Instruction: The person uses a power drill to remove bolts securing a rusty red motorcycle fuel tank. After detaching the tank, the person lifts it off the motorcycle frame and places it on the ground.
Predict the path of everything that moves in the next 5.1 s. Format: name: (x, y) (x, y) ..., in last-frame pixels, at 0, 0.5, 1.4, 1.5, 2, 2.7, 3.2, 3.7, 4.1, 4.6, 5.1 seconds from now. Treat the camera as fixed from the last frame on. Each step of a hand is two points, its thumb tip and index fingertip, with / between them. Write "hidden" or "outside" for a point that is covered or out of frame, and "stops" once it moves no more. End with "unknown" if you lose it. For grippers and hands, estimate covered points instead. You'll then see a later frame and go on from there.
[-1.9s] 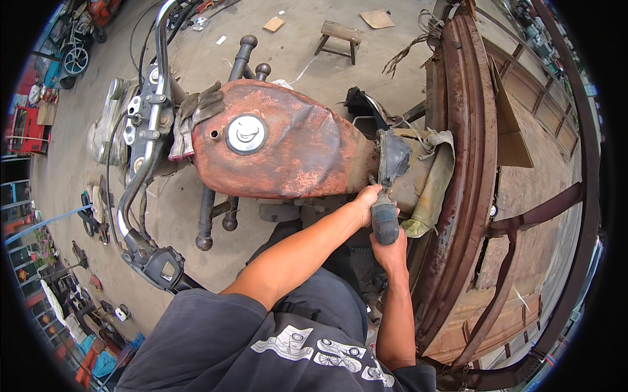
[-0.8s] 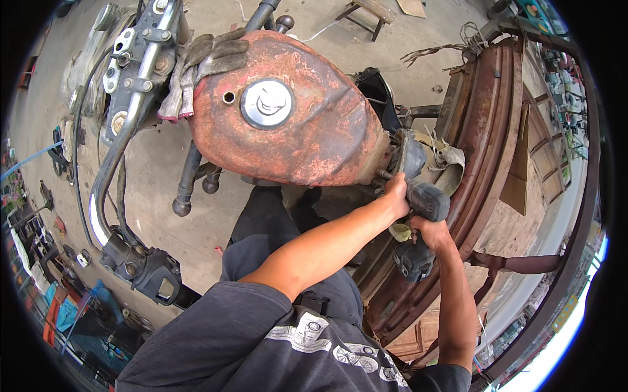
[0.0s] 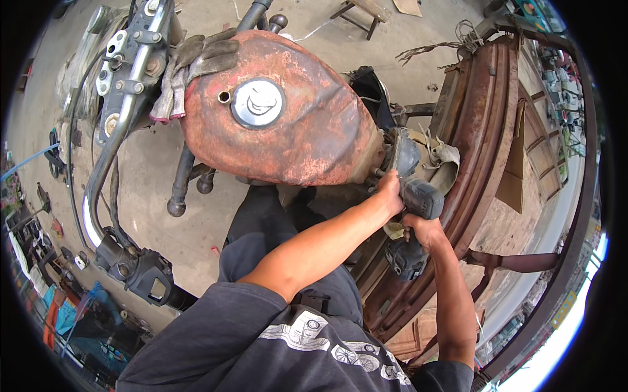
cordless power drill: (421, 201) (421, 204) (421, 207) (421, 208) (418, 213) (369, 254) (326, 270) (278, 269) (262, 254) (239, 262) (240, 269)
small rusty bolt: hidden hidden hidden hidden hidden (371, 195) (371, 195) (365, 181) (360, 168) (352, 151) (272, 143)
left hand: (395, 168)/(413, 172) (393, 170)/(413, 173) (398, 172)/(417, 178) (399, 172)/(417, 178) (403, 179)/(413, 184) (374, 217)/(374, 226) (321, 236)/(319, 246) (261, 239)/(262, 250) (234, 240)/(237, 250) (224, 238)/(232, 245) (217, 242)/(220, 252)
right hand: (405, 221)/(406, 219) (406, 224)/(407, 222) (403, 228)/(404, 225) (403, 228)/(404, 225) (398, 233)/(399, 228) (358, 262)/(366, 250) (329, 272)/(328, 254) (372, 172)/(377, 164) (370, 167)/(373, 168) (360, 150)/(362, 130) (295, 122)/(294, 108)

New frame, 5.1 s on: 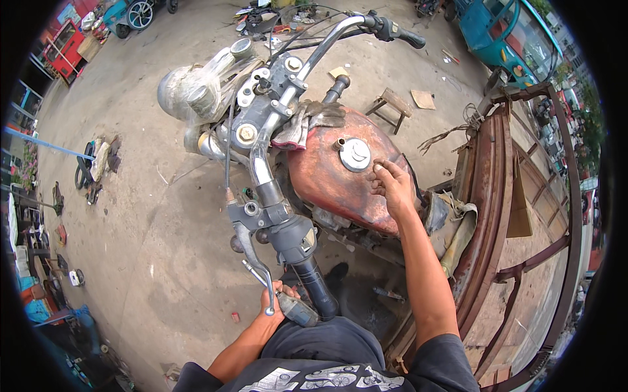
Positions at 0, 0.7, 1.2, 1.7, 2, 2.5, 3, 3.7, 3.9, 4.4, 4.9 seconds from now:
cordless power drill: (296, 309) (294, 309) (291, 308) (288, 307) (283, 304) (279, 303) (275, 304) (280, 317) (275, 322) (236, 311) (215, 278)
pair of dirty work gloves: (307, 122) (307, 122) (307, 122) (320, 115) (310, 124) (274, 36) (257, 73) stops
short metal socket: (341, 144) (341, 144) (333, 131) (324, 103) (317, 82) (301, 40) (318, 185) (328, 303) (319, 324) hidden hidden
small rusty bolt: (378, 169) (363, 137) hidden hidden hidden hidden hidden hidden hidden hidden hidden
left hand: (277, 280)/(279, 290) (271, 281)/(274, 291) (269, 284)/(271, 292) (265, 283)/(267, 292) (262, 280)/(264, 289) (258, 279)/(260, 286) (255, 279)/(256, 286) (267, 289)/(267, 297) (261, 295)/(261, 304) (224, 286)/(227, 292) (212, 259)/(211, 262)
right hand: (378, 168)/(374, 162) (352, 139)/(357, 133) (329, 135)/(330, 131) (300, 136)/(311, 132) (322, 127)/(328, 128) (281, 50)/(297, 43) (291, 87)/(305, 96) (331, 284)/(329, 288) (318, 308)/(316, 313) (290, 313)/(291, 310) (265, 280)/(265, 275)

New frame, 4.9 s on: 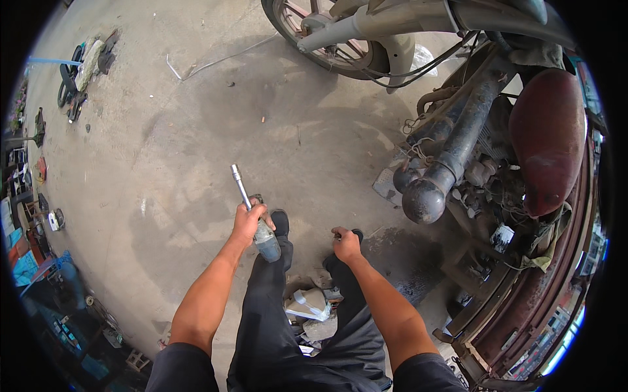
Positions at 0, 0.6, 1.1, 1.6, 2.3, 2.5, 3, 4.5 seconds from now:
cordless power drill: (265, 238) (246, 198) (240, 193) (239, 192) (247, 192) stops
left hand: (264, 205)/(263, 211) (248, 177)/(246, 181) (240, 169)/(240, 174) (230, 179)/(217, 177) (384, 300)/(378, 272) (404, 295)/(392, 273) (537, 223)/(527, 207) (556, 59)/(543, 41)
right hand: (336, 239)/(335, 230) (314, 191)/(313, 188) (312, 192)/(313, 183) (336, 225)/(337, 220) (389, 263)/(351, 263) (441, 284)/(413, 275) (526, 248)/(515, 245) (518, 205)/(505, 204)

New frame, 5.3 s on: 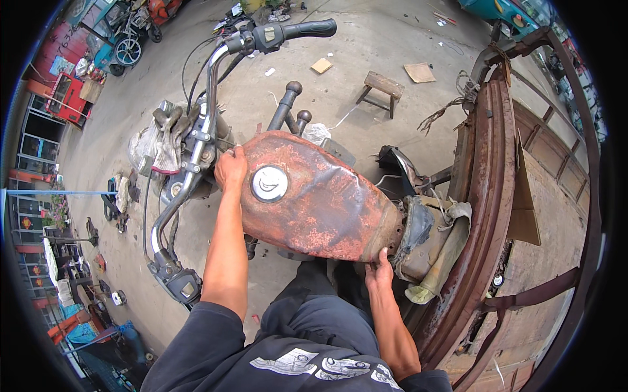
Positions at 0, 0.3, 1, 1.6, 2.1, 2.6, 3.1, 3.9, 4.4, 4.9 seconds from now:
rusty red fuel tank: (314, 201) (312, 199) (313, 200) (312, 201) (329, 196) (348, 218) (367, 276) (293, 330) (266, 321) (256, 317)
left hand: (239, 146)/(235, 155) (237, 149)/(235, 158) (237, 151)/(237, 160) (237, 152)/(238, 161) (236, 156)/(237, 166) (244, 166)/(248, 176) (267, 243)/(273, 249) (232, 292)/(239, 293) (216, 299)/(222, 301) (219, 294)/(223, 296)
right hand: (385, 249)/(378, 250) (389, 249)/(380, 250) (392, 255)/(384, 255) (394, 265)/(387, 265) (419, 240)/(411, 251) (451, 262)/(442, 263) (484, 283)/(483, 276) (408, 338)/(403, 346) (358, 322)/(358, 324) (337, 329)/(338, 327)

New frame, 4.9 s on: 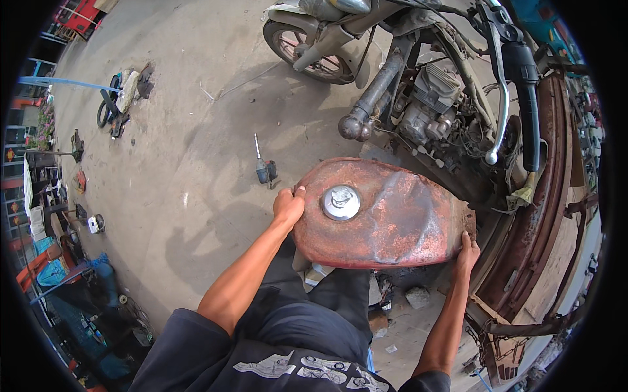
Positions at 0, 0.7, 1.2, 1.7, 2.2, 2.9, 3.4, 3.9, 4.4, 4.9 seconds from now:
rusty red fuel tank: (379, 215) (331, 208) (323, 219) (326, 225) (319, 230) (315, 220) (316, 218) (316, 216) (320, 218) (322, 219)
left hand: (302, 187)/(298, 195) (274, 178)/(271, 186) (272, 177)/(266, 187) (278, 185)/(273, 193) (280, 188)/(274, 194) (293, 178)/(287, 182) (298, 176)/(291, 179) (303, 173)/(299, 177) (315, 196)/(314, 185) (315, 201)/(316, 186)
right hand: (466, 232)/(461, 233) (409, 224)/(406, 225) (400, 228)/(396, 232) (397, 232)/(396, 239) (383, 239)/(382, 245) (366, 238)/(366, 241) (366, 238)/(368, 241) (366, 237)/(364, 239) (364, 236)/(363, 242) (372, 238)/(369, 248)

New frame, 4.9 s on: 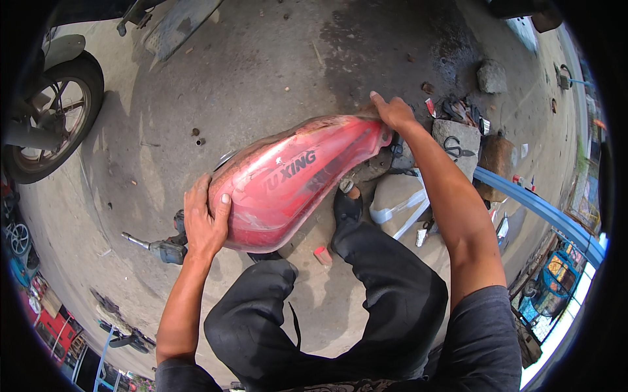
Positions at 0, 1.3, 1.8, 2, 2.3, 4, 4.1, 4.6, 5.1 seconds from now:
rusty red fuel tank: (290, 181) (277, 168) (277, 168) (277, 168) (277, 168) hidden hidden hidden hidden
left hand: (228, 195)/(206, 177) (193, 371)/(176, 345) outside/(428, 391) outside/(466, 387) outside/(450, 376) (495, 326)/(491, 324) (484, 334)/(480, 327) (442, 362)/(440, 357) (401, 387)/(400, 383)
right hand: (375, 95)/(391, 109) (375, 387)/(374, 390) (421, 376)/(422, 358) outside outside outside/(298, 391) outside (306, 391)/(302, 386) outside

